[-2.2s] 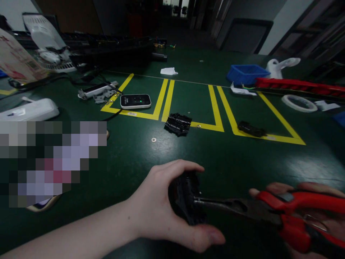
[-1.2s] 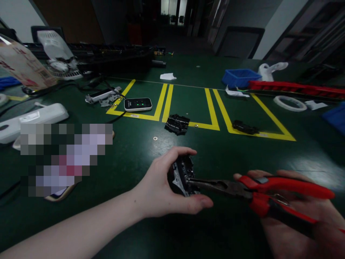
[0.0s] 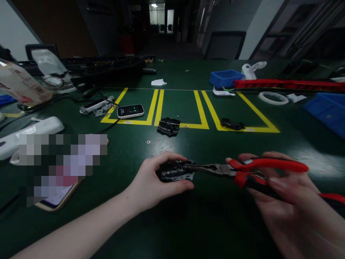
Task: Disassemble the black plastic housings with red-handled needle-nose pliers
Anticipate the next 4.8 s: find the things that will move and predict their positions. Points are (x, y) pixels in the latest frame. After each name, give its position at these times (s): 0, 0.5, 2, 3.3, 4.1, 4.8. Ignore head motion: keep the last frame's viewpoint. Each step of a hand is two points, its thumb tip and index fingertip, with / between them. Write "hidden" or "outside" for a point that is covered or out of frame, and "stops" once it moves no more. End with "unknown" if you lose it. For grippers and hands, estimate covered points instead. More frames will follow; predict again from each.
red-handled needle-nose pliers: (238, 172) (239, 177) (236, 186) (204, 152) (201, 165) (200, 166)
black plastic housing: (176, 171) (180, 182) hidden (171, 177) (171, 187) (168, 183)
left hand: (197, 188)/(189, 163) (199, 201)/(197, 175) (222, 200)/(203, 186) (175, 184)/(175, 172) (172, 195)/(177, 180) (181, 210)/(178, 181)
right hand: (270, 173)/(268, 157) (265, 166)/(255, 157) (318, 211)/(328, 142) (203, 149)/(195, 143) (199, 159)/(192, 156) (201, 160)/(195, 158)

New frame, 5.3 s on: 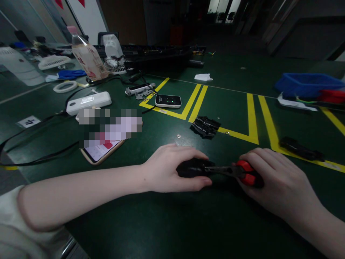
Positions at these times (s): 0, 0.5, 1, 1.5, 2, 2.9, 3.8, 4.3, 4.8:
black plastic housing: (194, 169) (199, 165) (199, 171) (196, 167) (194, 172) (193, 170) (193, 175) (194, 176) (194, 173)
left hand: (210, 183)/(210, 164) (197, 150)/(213, 155) (200, 161)/(218, 152) (210, 180)/(220, 158) (203, 188)/(206, 165) (204, 190)/(211, 158) (204, 195)/(203, 168) (204, 200)/(207, 169) (204, 189)/(205, 167)
right hand: (242, 170)/(239, 166) (246, 167)/(242, 160) (242, 166)/(240, 159) (241, 168)/(237, 163) (240, 169)/(236, 164) (238, 171)/(235, 166) (238, 173)/(233, 169) (239, 171)/(234, 167) (238, 171)/(233, 163)

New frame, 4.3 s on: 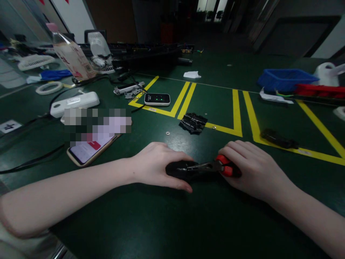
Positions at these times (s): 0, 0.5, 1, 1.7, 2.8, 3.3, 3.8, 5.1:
black plastic housing: (182, 170) (182, 167) (181, 165) (181, 164) (183, 163) (183, 165) (185, 164) (184, 161)
left hand: (191, 191)/(194, 163) (191, 181)/(193, 160) (191, 180)/(193, 160) (190, 180)/(190, 162) (195, 178)/(194, 158) (196, 183)/(195, 162) (198, 181)/(195, 160) (195, 180)/(192, 157)
right hand: (224, 162)/(219, 158) (223, 162)/(218, 155) (222, 161)/(219, 155) (226, 160)/(220, 155) (232, 162)/(223, 154) (233, 163)/(221, 155) (227, 162)/(220, 156) (224, 162)/(223, 150)

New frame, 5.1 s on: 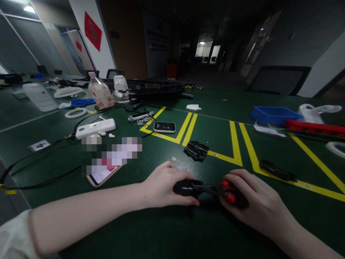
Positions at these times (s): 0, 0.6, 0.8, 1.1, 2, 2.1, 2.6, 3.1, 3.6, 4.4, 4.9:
left hand: (199, 208)/(196, 184) (199, 207)/(196, 185) (200, 208)/(195, 187) (198, 208)/(197, 183) (198, 208)/(197, 185) (198, 209)/(198, 185) (198, 208)/(197, 186) (198, 207)/(198, 185) (197, 211)/(197, 189) stops

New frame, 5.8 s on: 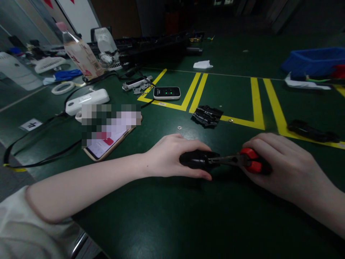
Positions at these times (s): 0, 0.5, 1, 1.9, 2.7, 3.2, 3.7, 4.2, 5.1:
red-handled needle-nose pliers: (245, 160) (244, 160) (246, 160) (247, 159) (247, 163) (256, 159) (257, 160) (245, 150) (247, 145)
black plastic housing: (198, 160) (198, 160) (199, 158) (199, 160) (196, 164) (200, 169) (200, 168) (201, 168) hidden
left hand: (209, 181)/(212, 155) (210, 185)/(210, 160) (200, 170)/(214, 154) (207, 175)/(213, 153) (213, 181)/(204, 170) (209, 189)/(213, 164) (210, 189)/(213, 164) (213, 186)/(212, 166) (204, 159)/(213, 152)
right hand: (245, 157)/(242, 152) (246, 157)/(242, 152) (246, 157)/(243, 151) (244, 158)/(240, 149) (245, 157)/(244, 154) (245, 156)/(248, 149) (243, 157)/(246, 147) (237, 158)/(242, 142) (230, 169)/(224, 158)

